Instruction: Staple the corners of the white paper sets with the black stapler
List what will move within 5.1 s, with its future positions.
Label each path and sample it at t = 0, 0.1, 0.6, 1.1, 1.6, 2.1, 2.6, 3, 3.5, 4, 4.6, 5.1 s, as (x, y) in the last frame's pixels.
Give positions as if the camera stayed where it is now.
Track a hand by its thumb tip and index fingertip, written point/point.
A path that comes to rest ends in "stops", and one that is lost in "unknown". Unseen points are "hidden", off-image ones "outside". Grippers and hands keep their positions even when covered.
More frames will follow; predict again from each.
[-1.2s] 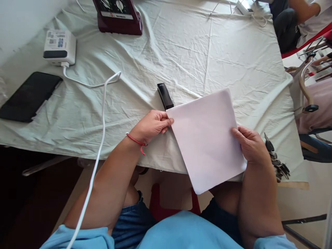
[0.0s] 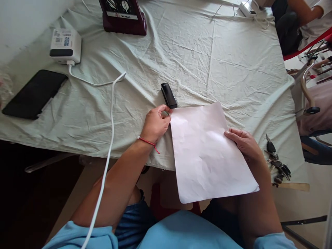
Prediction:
stack of white paper sheets: (209, 151) (208, 150) (205, 145) (205, 145) (206, 146) (206, 147) (220, 127) (206, 132) (204, 134) (206, 131) stops
left hand: (172, 119)/(172, 115) (172, 118)/(172, 114) (162, 111)/(170, 98) (169, 110)/(175, 99) (165, 112)/(178, 99) (167, 113)/(179, 104) (169, 114)/(173, 105) (181, 110)/(178, 123) (181, 118)/(174, 122) (175, 116)/(168, 112) (185, 116)/(177, 118) (185, 115)/(178, 117)
right hand: (221, 135)/(226, 138) (221, 133)/(226, 138) (223, 130)/(223, 135) (222, 131)/(223, 135) (223, 131)/(225, 137) (222, 130)/(221, 131) (238, 122)/(237, 120) (226, 124)/(223, 121) (224, 125)/(222, 121) (226, 125)/(225, 121) stops

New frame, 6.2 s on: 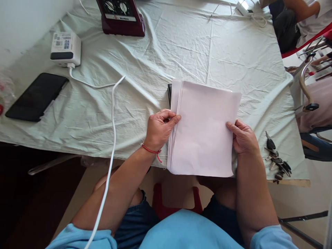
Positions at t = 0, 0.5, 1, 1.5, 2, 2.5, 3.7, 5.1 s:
stack of white paper sheets: (203, 128) (203, 127) (203, 127) (202, 128) (203, 127) (203, 126) (202, 128) (202, 120)
left hand: (181, 117)/(179, 120) (182, 116)/(176, 119) (177, 113)/(172, 110) (181, 116)/(179, 116) (180, 113)/(171, 111) (178, 113)/(178, 111) (187, 118)/(170, 99) (186, 115)/(183, 111)
right hand: (225, 123)/(225, 120) (225, 123)/(225, 119) (226, 123)/(226, 119) (225, 122)/(225, 118) (226, 123)/(227, 119) (228, 122)/(227, 118) (225, 123)/(224, 118) (239, 120)/(228, 122)

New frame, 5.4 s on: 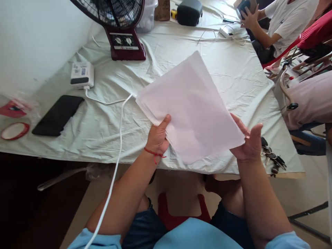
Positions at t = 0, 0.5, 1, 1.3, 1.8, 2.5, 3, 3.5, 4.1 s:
stack of white paper sheets: (191, 111) (191, 107) (199, 116) (198, 117) (197, 126) (202, 143) (210, 153) (207, 152) (205, 153)
left hand: (172, 113)/(168, 113) (166, 115)/(163, 110) (172, 119)/(166, 112) (177, 122)/(169, 113) (177, 134)/(171, 125) (183, 136)/(176, 141) (187, 142)/(181, 143) (179, 126)/(169, 120) (171, 120)/(161, 114)
right hand: (260, 120)/(228, 114) (212, 125)/(217, 115) (229, 124)/(230, 124) (230, 127)/(227, 123) (235, 131)/(228, 127) (236, 123)/(234, 116) (217, 136)/(216, 142) unknown

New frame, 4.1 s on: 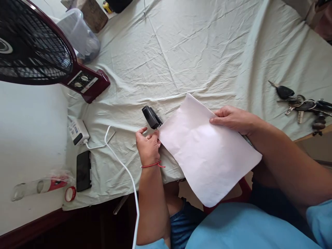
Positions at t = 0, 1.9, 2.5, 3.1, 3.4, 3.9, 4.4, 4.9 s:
stack of white paper sheets: (207, 147) (203, 128) (199, 129) (198, 127) (197, 129) (198, 130) (198, 130) (196, 132)
right hand: (207, 128)/(207, 129) (214, 106)/(211, 102) (212, 107)/(211, 102) (214, 105)/(213, 101) (212, 104)/(211, 101) stops

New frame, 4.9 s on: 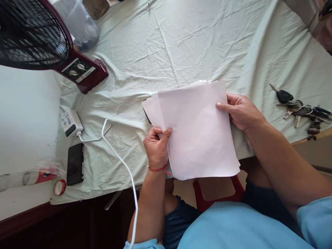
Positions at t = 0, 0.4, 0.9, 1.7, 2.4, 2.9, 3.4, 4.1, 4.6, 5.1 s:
stack of white paper sheets: (196, 130) (195, 129) (196, 127) (195, 128) (171, 112) (159, 97) (175, 87) (192, 134) (196, 119) (198, 133)
left hand: (172, 128)/(163, 134) (166, 126)/(157, 128) (164, 125)/(164, 125) (170, 128)/(152, 119) (149, 125)/(147, 120) (140, 126)/(139, 121) (157, 133)/(139, 124) (157, 137)/(155, 125) (165, 142)/(162, 136) (162, 138)/(165, 129)
right hand: (213, 105)/(211, 100) (215, 104)/(213, 98) (215, 101)/(214, 97) (215, 102)/(216, 101) (226, 101)/(205, 110) (204, 120)/(204, 115) (234, 104)/(241, 102) (227, 120)/(223, 110) (228, 111)/(234, 104) (229, 116)/(224, 112)

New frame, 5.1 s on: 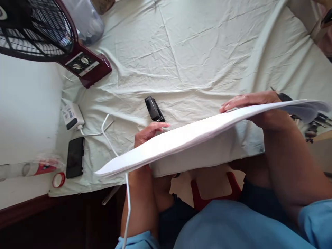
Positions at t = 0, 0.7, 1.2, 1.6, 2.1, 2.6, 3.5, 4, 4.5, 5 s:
stack of white paper sheets: (200, 131) (198, 106) (212, 158) (206, 150) (207, 147) (207, 144) (204, 144) (206, 146) (210, 128) hidden
left hand: (164, 135)/(167, 126) (160, 125)/(166, 130) (180, 148)/(175, 160) (161, 130)/(156, 126) (153, 125)/(142, 119) (150, 125)/(147, 110) (152, 129)/(158, 125) (155, 130)/(161, 115) (157, 128)/(156, 117) (165, 132)/(163, 131)
right hand: (230, 115)/(226, 111) (225, 106)/(224, 104) (227, 130)/(216, 123) (206, 126)/(212, 129) (205, 123)/(210, 122) (207, 121)/(213, 120) (208, 119)/(206, 116) (206, 119)/(204, 117) (217, 110)/(214, 108) unknown

